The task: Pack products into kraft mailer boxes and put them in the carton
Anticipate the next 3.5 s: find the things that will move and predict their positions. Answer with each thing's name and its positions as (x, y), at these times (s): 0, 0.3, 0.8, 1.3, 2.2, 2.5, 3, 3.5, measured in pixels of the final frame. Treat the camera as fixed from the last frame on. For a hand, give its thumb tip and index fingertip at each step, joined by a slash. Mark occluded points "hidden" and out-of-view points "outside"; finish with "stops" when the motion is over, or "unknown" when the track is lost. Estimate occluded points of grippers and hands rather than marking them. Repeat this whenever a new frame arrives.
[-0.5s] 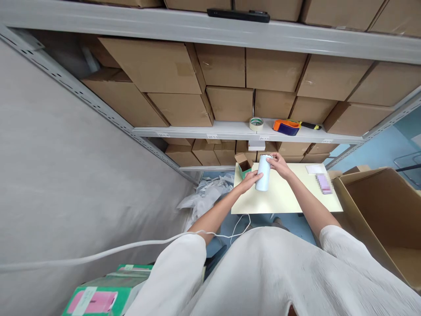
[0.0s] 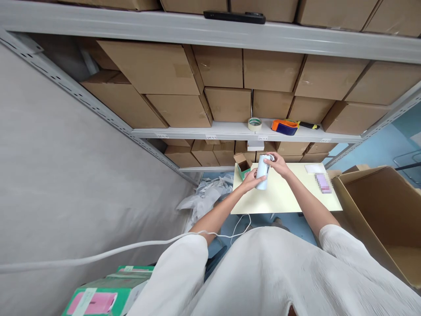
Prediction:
left hand: (267, 177)/(263, 169) (267, 175)/(264, 171) (266, 175)/(263, 172) (266, 172)/(263, 168) (266, 171)/(265, 171) (260, 162)/(267, 169) (267, 171)/(265, 172) (264, 175)/(258, 161)
right hand: (264, 159)/(266, 155) (264, 159)/(265, 154) (263, 159)/(266, 154) (264, 156)/(265, 154) (263, 156)/(269, 159) (270, 153)/(268, 159) (269, 154)/(266, 158) (255, 169)/(257, 154)

